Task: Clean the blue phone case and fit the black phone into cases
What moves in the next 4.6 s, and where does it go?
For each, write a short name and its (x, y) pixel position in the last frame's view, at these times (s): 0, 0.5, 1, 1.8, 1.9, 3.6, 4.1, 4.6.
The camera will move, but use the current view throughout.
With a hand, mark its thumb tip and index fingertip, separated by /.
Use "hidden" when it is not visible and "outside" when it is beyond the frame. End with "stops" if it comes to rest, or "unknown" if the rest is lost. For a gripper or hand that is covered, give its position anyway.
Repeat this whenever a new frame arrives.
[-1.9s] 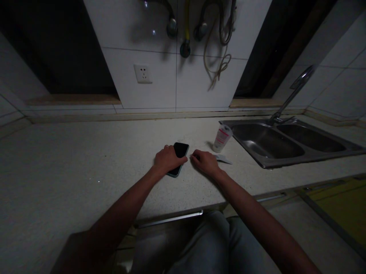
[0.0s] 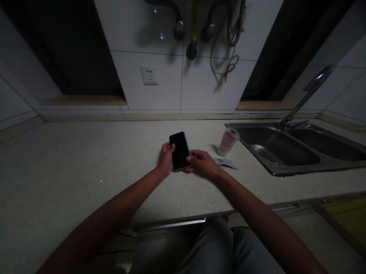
black phone: (180, 151) (181, 151) (181, 153) (182, 152) (182, 152) (191, 142) (193, 144) (178, 149)
blue phone case: (180, 152) (181, 152) (181, 154) (182, 153) (183, 153) (194, 145) (201, 140) (195, 153)
right hand: (186, 159)/(183, 156) (186, 157)/(185, 158) (185, 165)/(188, 159) (189, 165)/(189, 159) (189, 164)/(190, 157) (191, 162)/(192, 156) (203, 153)/(204, 144) (200, 155)/(202, 148)

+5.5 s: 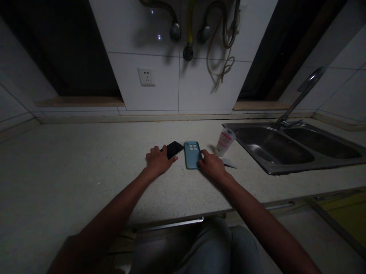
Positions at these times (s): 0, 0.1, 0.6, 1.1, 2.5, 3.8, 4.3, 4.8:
black phone: (171, 151) (171, 151) (170, 150) (170, 151) (165, 149) (167, 157) stops
white and pink cleaner tube: (225, 141) (225, 141) (225, 141) (225, 141) (225, 142) (202, 153) (211, 148) hidden
left hand: (177, 156)/(165, 146) (176, 156)/(164, 146) (174, 156)/(163, 147) (174, 156)/(163, 147) (184, 154)/(182, 147) (192, 161)/(193, 154) (195, 158)/(195, 146) (216, 166)/(217, 160)
right hand: (201, 160)/(201, 154) (201, 160)/(201, 154) (201, 160)/(201, 154) (201, 160)/(201, 155) (218, 140)/(221, 145) (206, 150)/(204, 149) unknown

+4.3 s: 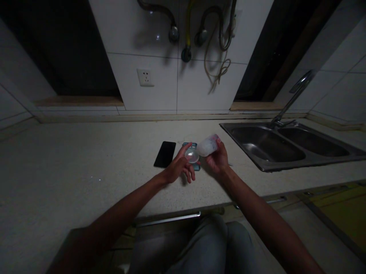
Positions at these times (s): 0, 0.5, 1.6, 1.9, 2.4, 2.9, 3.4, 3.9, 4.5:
white and pink cleaner tube: (208, 146) hidden (237, 142) (237, 142) (225, 138) (213, 142) (209, 146) (217, 144) (213, 144)
gray cleaning cloth: (230, 164) (218, 160) (191, 155) (191, 150) (183, 154) (187, 158) (191, 165) (191, 160) (186, 159)
left hand: (192, 155)/(193, 144) (212, 164)/(213, 157) (192, 148)/(191, 149) (194, 148)/(190, 145) (184, 146)/(182, 142) (188, 147)/(188, 149) (191, 153)/(193, 151) (189, 153)/(189, 149) (189, 155)/(188, 151)

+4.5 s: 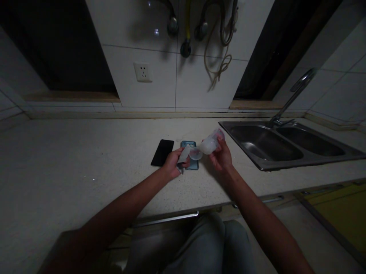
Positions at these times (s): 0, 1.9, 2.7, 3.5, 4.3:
blue phone case: (190, 155) (190, 155) (190, 155) (185, 163) (190, 161)
white and pink cleaner tube: (212, 142) hidden (225, 141) stops
gray cleaning cloth: (184, 158) (183, 154) (192, 158) (198, 158) (218, 140)
left hand: (187, 154)/(186, 150) (184, 145)/(182, 144) (188, 147)/(190, 146) (182, 156)/(181, 150) (185, 146)/(196, 150)

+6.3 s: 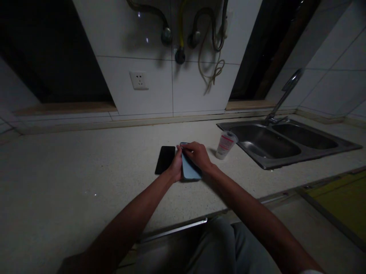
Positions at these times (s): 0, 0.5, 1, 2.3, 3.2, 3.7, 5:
blue phone case: (190, 163) (183, 157) (188, 161) (186, 159) (191, 169) (190, 163) (191, 163)
gray cleaning cloth: (182, 148) (186, 172) (194, 157) (201, 146) (182, 150) (187, 176) (189, 183)
left hand: (180, 146)/(196, 149) (172, 143)/(190, 145) (180, 145)/(195, 149) (187, 146)/(193, 153) (181, 148)/(195, 149) stops
right hand: (183, 150)/(177, 147) (187, 173)/(183, 173) (193, 156)/(191, 156) (207, 138)/(207, 139) (186, 159)/(181, 157) (192, 192)/(187, 192) (199, 196)/(191, 193)

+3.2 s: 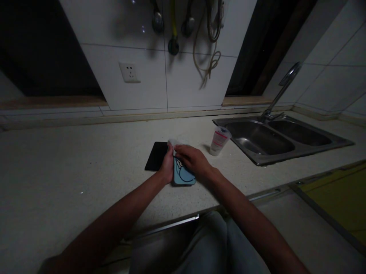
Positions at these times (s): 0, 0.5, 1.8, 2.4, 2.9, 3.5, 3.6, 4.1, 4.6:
blue phone case: (184, 166) (182, 160) (184, 160) (185, 163) (185, 165) (185, 159) (185, 165) (186, 164) (181, 159)
gray cleaning cloth: (174, 147) (178, 174) (180, 181) (189, 165) (187, 150) (173, 176) (177, 164) (179, 141) (195, 145)
left hand: (173, 145)/(188, 146) (172, 144)/(188, 147) (173, 145)/(189, 148) (176, 145)/(193, 149) (178, 145)/(192, 148) (176, 144)/(192, 148) (178, 144)/(193, 149) (180, 147)/(192, 148) (181, 144)/(187, 147)
right hand: (178, 156)/(173, 154) (182, 190)/(177, 190) (190, 194)/(182, 190) (198, 171)/(191, 171) (193, 152)/(190, 153) (180, 178)/(178, 180) (181, 165)/(179, 167) (185, 140)/(185, 142) (198, 133)/(199, 135)

